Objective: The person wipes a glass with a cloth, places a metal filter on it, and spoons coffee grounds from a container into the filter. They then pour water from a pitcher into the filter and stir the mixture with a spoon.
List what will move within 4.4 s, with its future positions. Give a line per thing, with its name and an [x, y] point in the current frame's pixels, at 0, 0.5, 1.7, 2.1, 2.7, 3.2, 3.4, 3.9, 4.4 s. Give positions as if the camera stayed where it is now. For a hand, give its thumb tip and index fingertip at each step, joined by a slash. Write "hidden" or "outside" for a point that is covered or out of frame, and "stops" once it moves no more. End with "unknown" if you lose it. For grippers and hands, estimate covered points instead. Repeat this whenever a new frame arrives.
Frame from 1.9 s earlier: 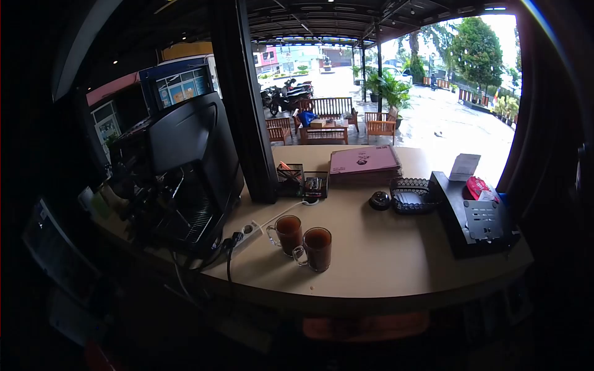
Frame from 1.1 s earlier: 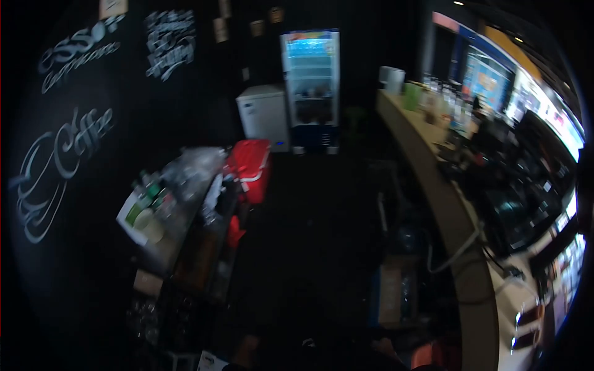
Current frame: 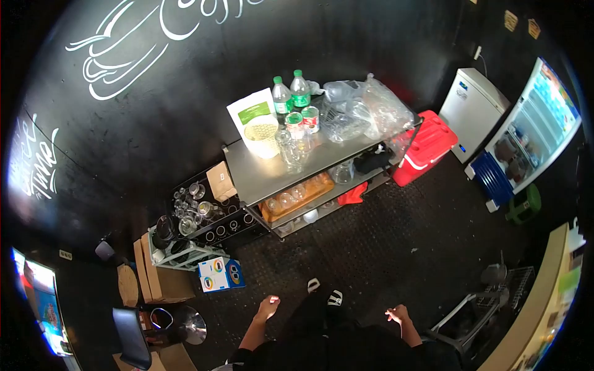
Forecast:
clear glass cup with handle: hidden hidden hidden hidden [287, 208] [297, 201] [304, 187] [407, 155] [518, 221]
left hand: [279, 296]/[277, 295] [273, 291]/[272, 293] [287, 213]/[278, 208] [285, 210]/[281, 207] [284, 215]/[273, 209] [282, 213]/[275, 202] [301, 206]/[290, 186] [413, 178]/[410, 145] [515, 234]/[523, 215]
right hand: [387, 307]/[387, 313] [367, 273]/[371, 280] [307, 219]/[311, 218] [279, 200]/[280, 195] [290, 209]/[290, 200] [310, 199]/[306, 196] [321, 188]/[316, 181] [410, 179]/[415, 157] [510, 236]/[523, 227]

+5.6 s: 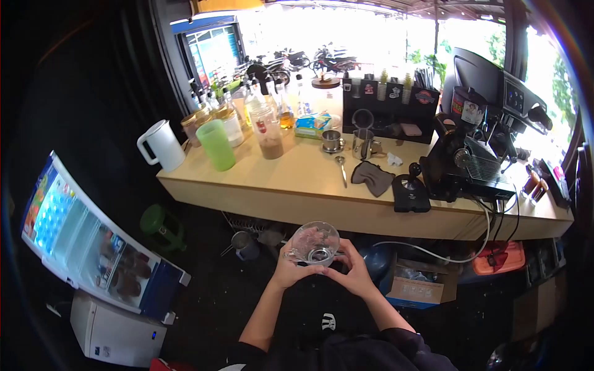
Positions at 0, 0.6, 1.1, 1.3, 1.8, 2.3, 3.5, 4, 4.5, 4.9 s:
clear glass cup with handle: [315, 245] [324, 190] [295, 162] [298, 154] [314, 142] [317, 152] [315, 154] [314, 151] [306, 156] [303, 151]
crumpled white tissue: [394, 160] [394, 160] [394, 160] [397, 158] [394, 160] [390, 161] [389, 162] [316, 148] [321, 147] [315, 144]
left hand: [322, 267]/[312, 228] [327, 204]/[324, 179] [285, 164]/[296, 157] [283, 153]/[302, 150] [317, 147]/[321, 137] [320, 163]/[319, 147] [318, 164]/[311, 143] [317, 157]/[317, 141] [303, 151]/[308, 147] [294, 144]/[308, 146]
right hand: [321, 270]/[328, 238] [345, 218]/[352, 198] [374, 158]/[377, 150] [390, 161]/[391, 153] [389, 166]/[387, 161] [389, 165]/[388, 160] [389, 166]/[387, 161] [324, 146]/[319, 142] [319, 150]/[313, 147] [323, 148]/[314, 142]

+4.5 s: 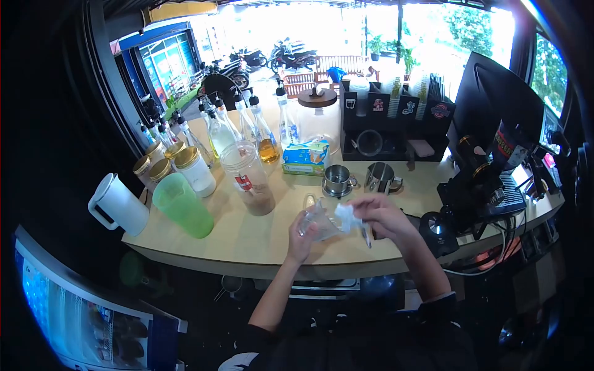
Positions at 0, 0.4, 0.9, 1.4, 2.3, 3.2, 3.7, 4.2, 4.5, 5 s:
clear glass cup with handle: [320, 224] [314, 216] [332, 226] [335, 228] [330, 235] [330, 223] [332, 221] [328, 218] [319, 210] [345, 229]
crumpled white tissue: [347, 217] [339, 216] [334, 229] [338, 239] [340, 240] [328, 232] [334, 213] [332, 202] [328, 221] [335, 225]
left hand: [318, 221]/[318, 206] [300, 208]/[318, 205] [310, 212]/[333, 215] [337, 232]/[335, 215] [328, 233]/[332, 222] [341, 237]/[324, 206] [345, 229]/[330, 201] [316, 210]/[325, 205] [301, 205]/[323, 200] [321, 213]/[335, 215]
right hand: [346, 222]/[336, 219] [352, 221]/[340, 216] [336, 246]/[332, 237] [337, 253]/[327, 242] [356, 238]/[341, 236] [348, 224]/[331, 222] [350, 209]/[342, 196] [342, 224]/[333, 209] [339, 236]/[335, 225] [351, 254]/[334, 248]

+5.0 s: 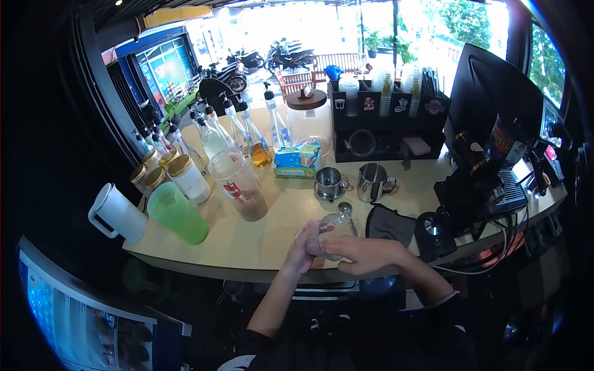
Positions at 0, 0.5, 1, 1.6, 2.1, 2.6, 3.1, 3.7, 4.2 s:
clear glass cup with handle: [334, 234] [322, 229] [319, 249] [299, 226] [307, 224] [308, 221] [315, 222] [313, 218] [308, 213]
crumpled white tissue: [321, 231] [328, 236] [336, 240] [334, 251] [342, 247] [396, 215] [418, 186] stops
left hand: [309, 218]/[324, 220] [319, 246]/[327, 222] [295, 237]/[332, 241] [303, 226]/[304, 210] [323, 227]/[298, 209] [331, 227]/[297, 203] [333, 231]/[295, 207] [310, 240]/[278, 205] [304, 227]/[289, 204]
right hand: [338, 261]/[321, 255] [328, 256]/[320, 245] [328, 249]/[324, 243] [328, 241]/[317, 229] [331, 229]/[329, 208] [384, 212]/[384, 205] [350, 228]/[360, 197] [308, 234]/[314, 203] [309, 230]/[316, 197]

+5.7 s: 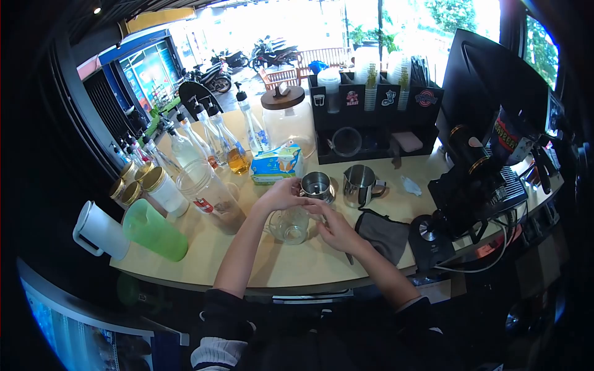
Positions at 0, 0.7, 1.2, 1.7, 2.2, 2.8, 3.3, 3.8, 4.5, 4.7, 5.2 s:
metal coffee drip filter: [316, 188] [313, 187] [295, 179] [286, 218] [285, 220] stops
clear plastic container of coffee grounds: [212, 198] [212, 198] [212, 198] [212, 198] [212, 198] [212, 198] [212, 198] [214, 195] [225, 212] [219, 215] [219, 225]
left hand: [308, 196]/[305, 186] [297, 185]/[297, 185] [274, 180]/[277, 179] [260, 217]/[265, 212] [261, 218]/[265, 215] [277, 236]/[266, 201] [231, 228]/[199, 221] [237, 220]/[219, 193] [239, 229]/[213, 199] [238, 229]/[207, 199] [236, 233]/[204, 204]
right hand: [320, 221]/[311, 198] [331, 204]/[331, 188] [331, 205]/[332, 191] [326, 210]/[324, 198] [326, 211]/[323, 200] [326, 211]/[324, 201] [324, 213]/[322, 202] [327, 210]/[325, 200] [199, 226]/[200, 223] [209, 237]/[217, 231] [223, 243]/[217, 230]

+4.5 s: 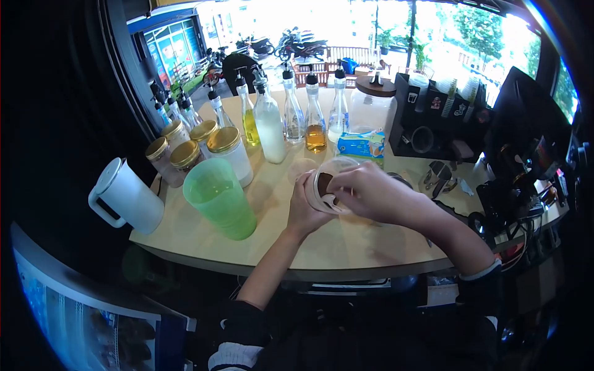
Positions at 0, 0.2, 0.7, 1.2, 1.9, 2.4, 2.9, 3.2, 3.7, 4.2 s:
clear plastic container of coffee grounds: [328, 185] [326, 188] [331, 198] [332, 199] [332, 201] [335, 187] [339, 180] [338, 179] stops
small clear plastic spoon: hidden hidden hidden hidden hidden [349, 205] [357, 180] [356, 185] [359, 186] [374, 161]
right hand: [342, 193]/[338, 191] [332, 209]/[336, 204] [344, 217]/[334, 202] [347, 215]/[346, 211] [352, 222]/[350, 220] [361, 202]/[352, 200] [377, 180]/[368, 178] [377, 181]/[370, 178] [379, 181]/[372, 180] [402, 159]/[392, 157]

